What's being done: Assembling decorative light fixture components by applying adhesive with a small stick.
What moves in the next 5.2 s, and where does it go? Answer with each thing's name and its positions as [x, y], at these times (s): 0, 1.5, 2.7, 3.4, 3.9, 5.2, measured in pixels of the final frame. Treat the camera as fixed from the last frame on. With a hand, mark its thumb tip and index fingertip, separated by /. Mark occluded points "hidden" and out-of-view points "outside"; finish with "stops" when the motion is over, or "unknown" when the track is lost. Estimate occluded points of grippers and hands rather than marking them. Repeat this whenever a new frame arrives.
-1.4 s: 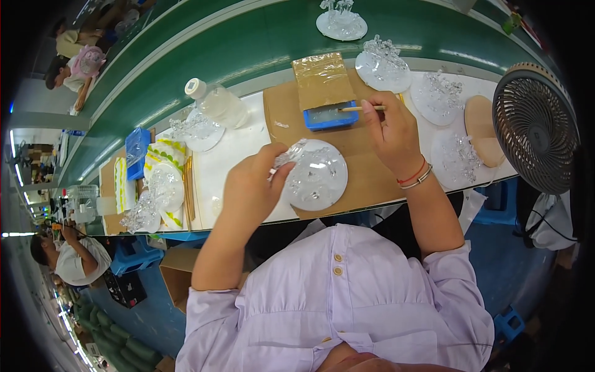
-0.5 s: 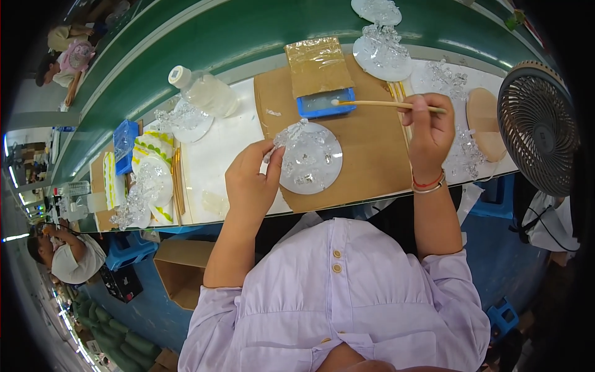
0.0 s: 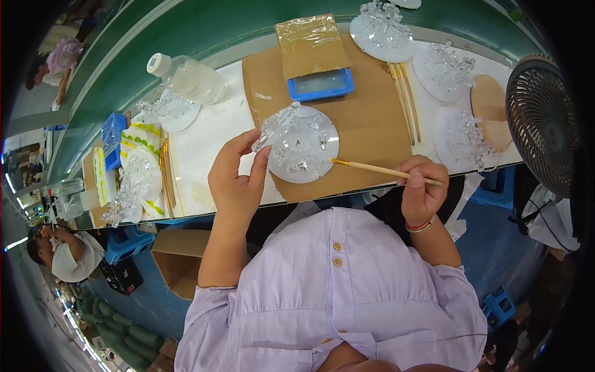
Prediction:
thin wooden glue brush: [385, 171] [316, 150] [316, 161] [311, 175] [314, 178] [341, 161]
clear crystal ornament on white round base: [298, 141] [286, 141] [286, 141] [291, 141] stops
left hand: [269, 148]/[256, 132] [233, 355]/[283, 351] [282, 221]/[272, 197] [273, 146]/[268, 136] [271, 145]/[264, 132] [271, 147]/[263, 133]
right hand: [415, 175]/[417, 171] [325, 158]/[323, 150] [326, 163]/[325, 160] [331, 198]/[326, 193] [329, 200]/[327, 194] [346, 167]/[361, 165]

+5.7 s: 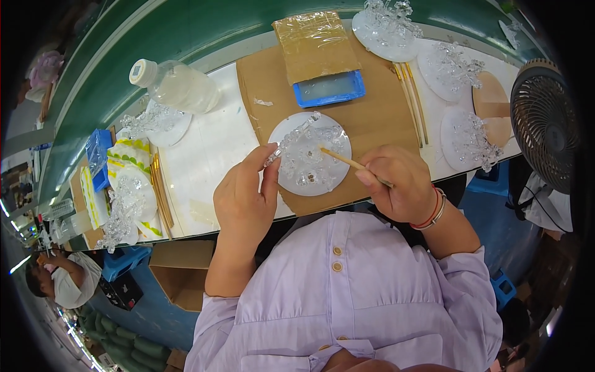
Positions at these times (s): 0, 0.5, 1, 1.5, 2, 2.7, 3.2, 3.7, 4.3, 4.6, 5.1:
thin wooden glue brush: [355, 165] [352, 158] [357, 153] [328, 147] [346, 151] [434, 136] [369, 85] [391, 84] [403, 180] [380, 176] [370, 173]
right hand: [358, 173]/[371, 172] [359, 161]/[366, 154] [365, 160]/[377, 154] [330, 150]/[336, 142] [351, 154]/[359, 153] [466, 149]/[464, 142] [379, 85]/[381, 81] [413, 77]/[410, 80] [436, 197]/[436, 187] [400, 188]/[404, 186] [386, 183]/[390, 181]

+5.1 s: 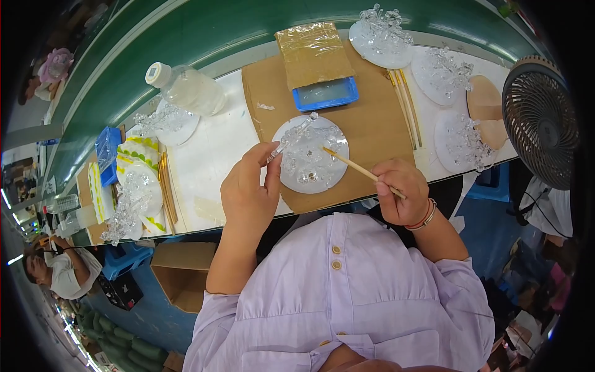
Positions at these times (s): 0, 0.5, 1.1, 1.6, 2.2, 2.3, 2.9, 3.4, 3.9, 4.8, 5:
thin wooden glue brush: [363, 171] [344, 158] [317, 145] [307, 139] [313, 155] [314, 155] [351, 153] [354, 152] [368, 178] [379, 160] [377, 163]
clear crystal ornament on white round base: [309, 151] [309, 151] [305, 153] [301, 161] [307, 150] [305, 152] [309, 152] [311, 152] [311, 151] [310, 167] [311, 168]
left hand: [278, 157]/[271, 145] [279, 157]/[272, 145] [282, 157]/[275, 144] [280, 157]/[271, 144] [286, 154]/[277, 139] [286, 154]/[277, 140] [281, 154]/[272, 141] [279, 155]/[270, 142] [273, 156]/[261, 143] [270, 177]/[263, 149] [273, 175]/[260, 147]
right hand: [379, 181]/[381, 179] [354, 169]/[357, 167] [316, 150]/[319, 140] [296, 150]/[306, 139] [332, 189]/[327, 182] [335, 190]/[330, 182] [355, 155]/[364, 149] [356, 151]/[370, 148] [371, 178]/[383, 178] [389, 148]/[391, 153] [388, 153]/[392, 157]

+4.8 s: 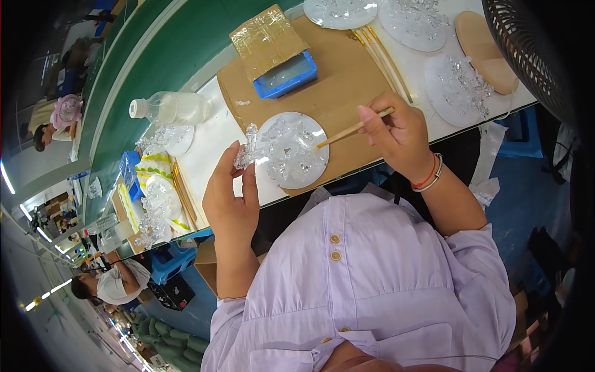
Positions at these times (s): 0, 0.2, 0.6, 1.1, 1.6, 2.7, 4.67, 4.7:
thin wooden glue brush: [354, 128] [351, 132] [313, 153] [296, 121] [318, 110] [345, 126] [362, 143] [362, 145]
right hand: [361, 112]/[368, 117] [360, 119]/[367, 122] [322, 167]/[331, 162] [294, 123]/[299, 116] [316, 105]/[327, 101] [352, 126]/[358, 122] [371, 144]/[373, 143] [371, 146]/[373, 145]

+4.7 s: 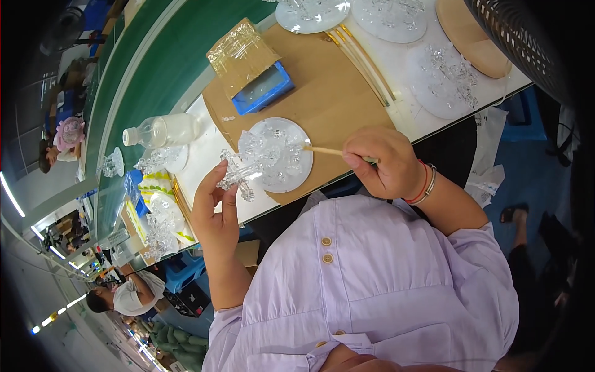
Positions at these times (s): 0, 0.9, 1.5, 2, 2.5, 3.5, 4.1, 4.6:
thin wooden glue brush: [339, 153] [350, 141] [349, 146] [349, 143] [392, 131] [274, 72] [320, 63] [370, 137]
clear crystal ornament on white round base: [271, 156] [282, 152] stops
clear crystal ornament on white round base: [113, 163] [113, 163] [113, 163] [113, 163] [124, 126] [83, 134] [193, 197] [198, 189]
left hand: [234, 187]/[221, 168] [261, 184]/[243, 167] [263, 185]/[241, 167] [102, 186]/[104, 185] [115, 126]/[97, 126] [68, 153]/[67, 150] [182, 211]/[172, 203] [250, 190]/[240, 167]
right hand: [349, 153]/[350, 151] [359, 138]/[365, 134] [354, 147]/[359, 144] [362, 140]/[366, 142] [449, 140]/[440, 131] [272, 67]/[281, 57] [350, 48]/[357, 41] [388, 131]/[395, 129]

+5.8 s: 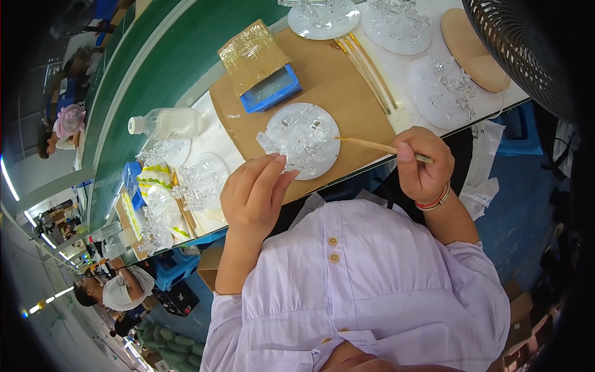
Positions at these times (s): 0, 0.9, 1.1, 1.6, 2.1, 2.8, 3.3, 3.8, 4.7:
thin wooden glue brush: [384, 148] [370, 136] [376, 141] [370, 134] [371, 150] [370, 149] [382, 152] [366, 122] [370, 145]
left hand: [291, 170]/[281, 159] [290, 173]/[281, 159] [289, 173]/[281, 159] [288, 172]/[280, 158] [288, 171]/[280, 157] [284, 171]/[270, 151] [279, 171]/[270, 157] [294, 176]/[284, 164] [289, 177]/[276, 174]
right hand: [399, 143]/[406, 143] [378, 132]/[384, 133] [384, 137]/[391, 138] [378, 131]/[385, 132] [379, 146]/[386, 148] [377, 145]/[384, 148] [394, 144]/[399, 148] [376, 117]/[382, 116] [376, 143]/[384, 147]

